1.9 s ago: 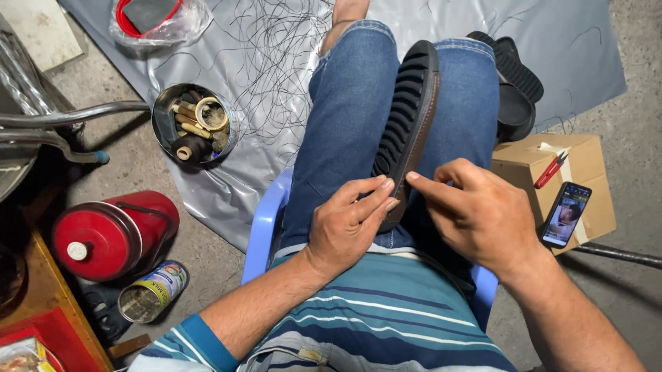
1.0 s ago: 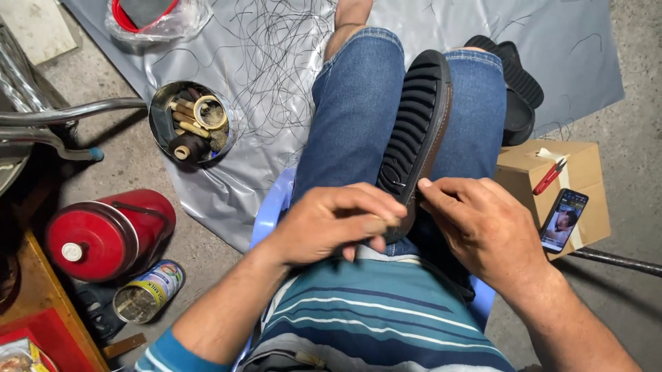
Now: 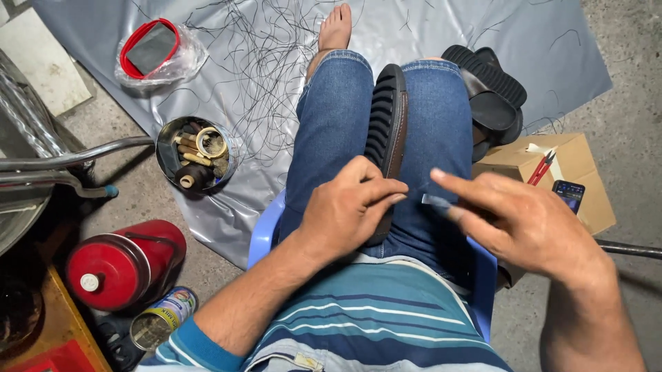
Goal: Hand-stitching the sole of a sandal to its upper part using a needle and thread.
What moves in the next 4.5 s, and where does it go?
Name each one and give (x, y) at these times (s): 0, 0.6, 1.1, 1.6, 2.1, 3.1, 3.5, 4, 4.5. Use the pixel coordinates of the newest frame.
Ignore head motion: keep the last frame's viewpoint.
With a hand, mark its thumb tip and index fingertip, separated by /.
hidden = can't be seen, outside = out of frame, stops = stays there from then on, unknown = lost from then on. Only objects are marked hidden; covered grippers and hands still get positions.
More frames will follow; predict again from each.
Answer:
stitching awl needle: (437, 202) (427, 211) (415, 203) (427, 198) (414, 190) (388, 182) (379, 180) (381, 181) hidden
thin black stitching thread: (414, 196) (404, 198) (395, 199) (398, 194) (402, 188) hidden hidden hidden hidden
left hand: (400, 200)/(408, 187) (373, 219)/(381, 213) (351, 207)/(360, 185) (363, 272)/(374, 219) (282, 161)/(304, 154) (380, 208)/(377, 189) (385, 208)/(383, 189) (324, 214)/(329, 209) (370, 198)/(397, 163)
right hand: (455, 226)/(436, 167) (407, 213)/(404, 214) (412, 203)/(411, 186) (401, 183)/(397, 180) (433, 207)/(413, 179) (418, 204)/(396, 180) (404, 191)/(396, 179) (412, 192)/(404, 188) (411, 197)/(403, 191)

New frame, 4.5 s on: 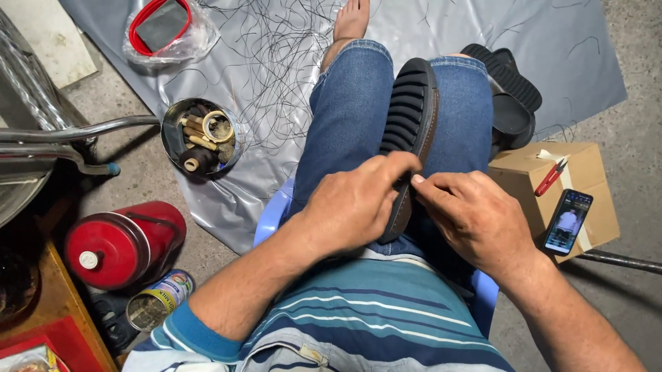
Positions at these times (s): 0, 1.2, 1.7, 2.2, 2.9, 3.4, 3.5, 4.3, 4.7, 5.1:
brown sandal with black ridged sole: (409, 143) (414, 150) (411, 158) (408, 155) (408, 158) (401, 175) (403, 168) (402, 164) stops
stitching awl needle: hidden (414, 186) (426, 184) (439, 183) (445, 193) (436, 218) (457, 189) hidden hidden (405, 195)
left hand: (386, 196)/(417, 163) (404, 208)/(414, 199) (383, 212)/(398, 192) (374, 312)/(393, 320) (404, 220)/(392, 158) (371, 221)/(369, 210) (296, 188)/(303, 191) (396, 219)/(391, 197) (398, 221)/(400, 203) (393, 222)/(394, 204)
right hand: (428, 198)/(419, 191) (425, 198)/(424, 194) (618, 158)/(624, 132) (421, 171)/(415, 167) (417, 186)/(419, 181) (422, 218)/(419, 202) (453, 220)/(448, 182) (445, 213)/(415, 189) (440, 224)/(417, 192) (431, 209)/(415, 195)

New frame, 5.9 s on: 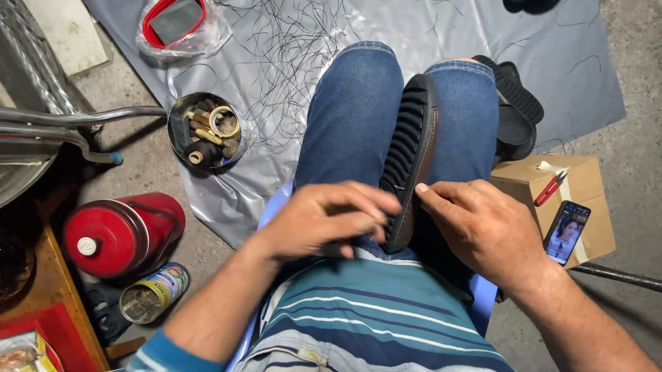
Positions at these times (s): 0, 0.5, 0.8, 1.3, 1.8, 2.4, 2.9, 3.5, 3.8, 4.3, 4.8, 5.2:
brown sandal with black ridged sole: (409, 160) (409, 163) (414, 157) (415, 161) (412, 167) (420, 167) (412, 163) (411, 164) (411, 162) (410, 161) (410, 164) (414, 164)
stitching awl needle: (398, 188) hidden hidden hidden (580, 199) (461, 206) (452, 190) (436, 190) (429, 190) (416, 191) (407, 187) (405, 185)
thin black stitching thread: hidden hidden (449, 203) (442, 205) (435, 208) (412, 198) (393, 189) hidden hidden hidden (382, 196) (398, 189)
left hand: (371, 219)/(379, 219) (373, 205)/(426, 177) (431, 216)/(438, 184) (404, 218)/(411, 211) (381, 210)/(398, 185) (395, 240)/(407, 195) (312, 155)/(331, 173) (411, 218)/(403, 191) (409, 215)/(407, 192) (403, 218)/(404, 198) (353, 201)/(358, 195) (393, 193)/(399, 174)
right hand: (438, 209)/(419, 190) (464, 230)/(435, 191) (502, 226)/(469, 187) (430, 206)/(432, 208) (536, 177)/(550, 153) (435, 195)/(432, 192) (457, 211)/(441, 180) (454, 209)/(424, 184) (452, 212)/(426, 182) (441, 201)/(425, 188) (439, 203)/(428, 188) (445, 210)/(426, 187)

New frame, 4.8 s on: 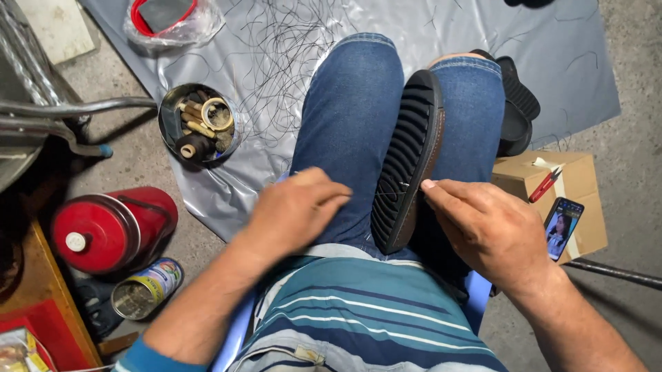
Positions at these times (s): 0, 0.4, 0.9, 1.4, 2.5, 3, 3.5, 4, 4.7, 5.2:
brown sandal with black ridged sole: (408, 161) (412, 162) (415, 159) (418, 159) (417, 169) (417, 173) (417, 173) (415, 174) (414, 167) (412, 158)
stitching awl needle: (403, 185) (402, 183) (435, 191) (469, 200) hidden (448, 190) (453, 194) (418, 184) (411, 181) (406, 178)
thin black stitching thread: (379, 193) (395, 187) (452, 188) (434, 192) (442, 195) hidden hidden hidden hidden hidden
left hand: (348, 199)/(354, 192) (390, 191)/(396, 172) (407, 207)/(430, 169) (426, 195)/(436, 185) (387, 213)/(395, 186) (402, 248)/(409, 215) (366, 197)/(377, 190) (399, 211)/(400, 176) (407, 210)/(410, 190) (413, 210)/(418, 193)
right hand: (436, 201)/(425, 186) (442, 208)/(423, 185) (498, 224)/(469, 179) (444, 202)/(442, 185) (487, 202)/(497, 162) (436, 182)/(432, 178) (442, 202)/(438, 181) (453, 210)/(426, 183) (453, 210)/(427, 179) (430, 195)/(424, 180)

